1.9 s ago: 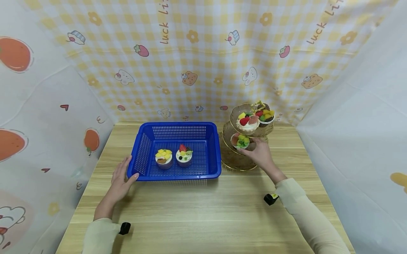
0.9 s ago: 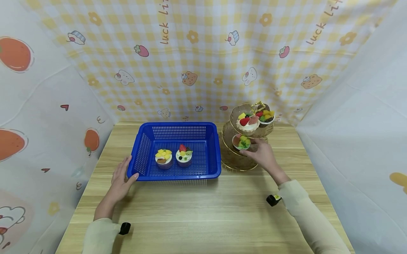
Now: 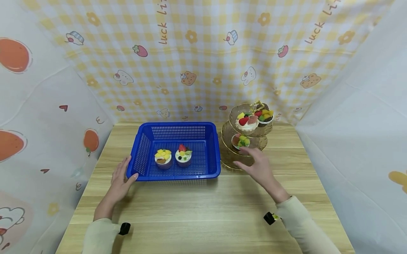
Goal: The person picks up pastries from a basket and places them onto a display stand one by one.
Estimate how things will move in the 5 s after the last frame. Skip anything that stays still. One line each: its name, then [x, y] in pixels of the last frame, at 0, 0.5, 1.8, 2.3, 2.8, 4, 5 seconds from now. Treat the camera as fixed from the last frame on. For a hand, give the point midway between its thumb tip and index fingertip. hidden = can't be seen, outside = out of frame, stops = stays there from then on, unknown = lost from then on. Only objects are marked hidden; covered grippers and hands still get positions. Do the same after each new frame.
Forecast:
cupcake with yellow mango topping: [163, 158] [163, 158] [163, 158] [163, 158] [163, 158] [161, 141] [178, 143]
right hand: [235, 156] [204, 158] [162, 150] [159, 155] [159, 158] [158, 142] [176, 143]

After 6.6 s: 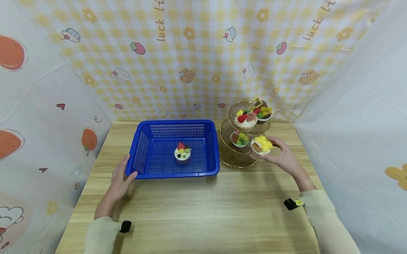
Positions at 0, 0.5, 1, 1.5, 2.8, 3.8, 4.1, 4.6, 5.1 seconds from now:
cupcake with yellow mango topping: [261, 146] [261, 142] [260, 137] [257, 134] stops
right hand: [262, 147] [262, 141] [259, 137] [257, 133] [260, 134] [261, 148] [248, 156] [225, 160] [203, 152]

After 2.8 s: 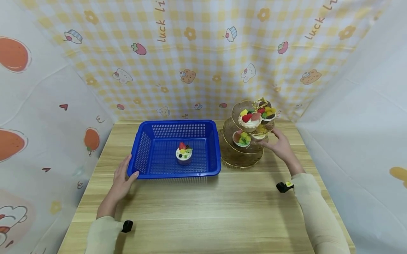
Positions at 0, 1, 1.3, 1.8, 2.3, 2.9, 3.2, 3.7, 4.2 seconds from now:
right hand: [261, 134] [263, 149] [249, 157] [226, 160] [204, 152] [181, 143] [176, 142] [173, 149] [178, 154]

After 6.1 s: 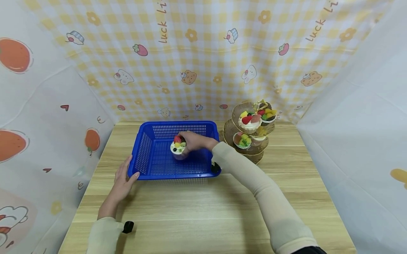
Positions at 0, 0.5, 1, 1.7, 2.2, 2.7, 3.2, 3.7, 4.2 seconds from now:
white cupcake with strawberry and blueberry: [179, 147] [175, 131] [181, 128] [207, 139] [225, 152] [233, 165] [236, 167] [235, 165] [234, 162]
right hand: [176, 147] [172, 130] [179, 128] [206, 140] [225, 154] [233, 167] [237, 169] [237, 166] [236, 163]

